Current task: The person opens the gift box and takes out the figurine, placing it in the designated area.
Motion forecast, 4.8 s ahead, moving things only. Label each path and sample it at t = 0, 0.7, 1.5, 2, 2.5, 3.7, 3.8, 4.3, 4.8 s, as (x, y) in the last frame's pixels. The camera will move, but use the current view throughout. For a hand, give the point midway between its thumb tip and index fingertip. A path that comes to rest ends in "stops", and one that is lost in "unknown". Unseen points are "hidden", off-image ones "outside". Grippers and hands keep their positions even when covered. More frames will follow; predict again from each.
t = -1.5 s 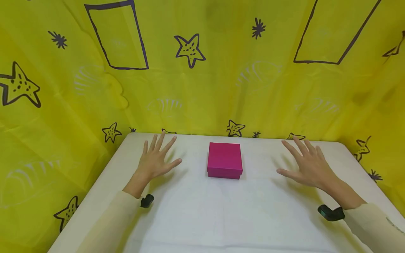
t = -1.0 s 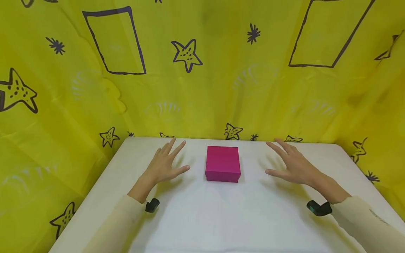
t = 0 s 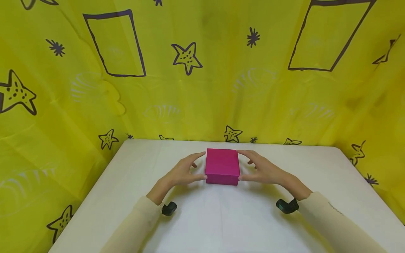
magenta gift box lid: (222, 163) (223, 163) (222, 163) (223, 161) (223, 155) (225, 140) stops
left hand: (209, 165) (212, 165) (212, 164) (212, 162) (212, 155) (213, 139) (212, 137) (212, 135) (209, 139)
right hand: (241, 165) (240, 167) (240, 166) (240, 164) (242, 158) (244, 136) (244, 135) (244, 135) (242, 140)

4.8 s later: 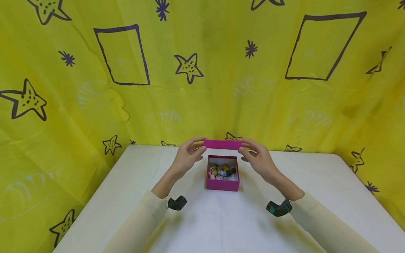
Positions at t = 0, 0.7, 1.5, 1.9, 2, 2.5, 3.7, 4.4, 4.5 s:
magenta gift box lid: (223, 145) (220, 153) (204, 157) (191, 158) (189, 158) (174, 164) (158, 176) stops
left hand: (209, 144) (206, 156) (190, 161) (178, 162) (174, 163) (160, 167) (145, 180) stops
right hand: (241, 145) (241, 158) (223, 162) (211, 161) (207, 162) (192, 168) (175, 180) stops

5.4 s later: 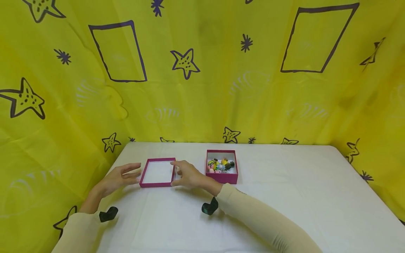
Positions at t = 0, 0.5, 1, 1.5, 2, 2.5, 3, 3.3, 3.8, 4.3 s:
left hand: (143, 172) (143, 166) (145, 164) (152, 161) (164, 161) (176, 160) (192, 161) (200, 162) (210, 163) (211, 164)
right hand: (173, 174) (174, 171) (179, 169) (191, 167) (209, 162) (220, 160) (225, 160) stops

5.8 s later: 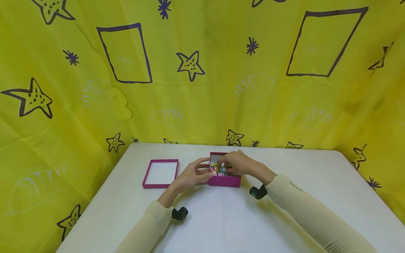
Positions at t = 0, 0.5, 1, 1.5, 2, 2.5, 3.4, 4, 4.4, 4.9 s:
small light blue figurine: (223, 169) (223, 169) (224, 166) (226, 160) (228, 159) (235, 154) (248, 152) (250, 155) (251, 156) (252, 158)
right hand: (224, 173) (224, 173) (227, 169) (228, 163) (230, 160) (238, 156) (250, 155) (254, 157) stops

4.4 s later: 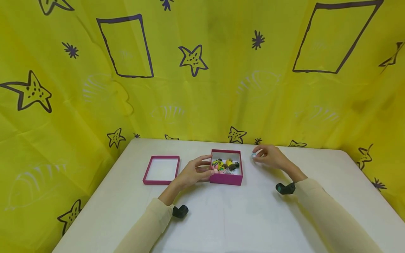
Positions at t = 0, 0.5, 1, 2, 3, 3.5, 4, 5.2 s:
right hand: (257, 157) (257, 158) (257, 158) (257, 158) (258, 157) (258, 156) (259, 154) (251, 149)

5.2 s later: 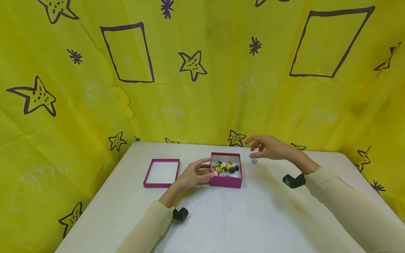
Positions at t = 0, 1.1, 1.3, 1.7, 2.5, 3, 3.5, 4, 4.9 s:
right hand: (250, 151) (234, 158) (231, 159) (228, 164) (229, 174) (230, 176) stops

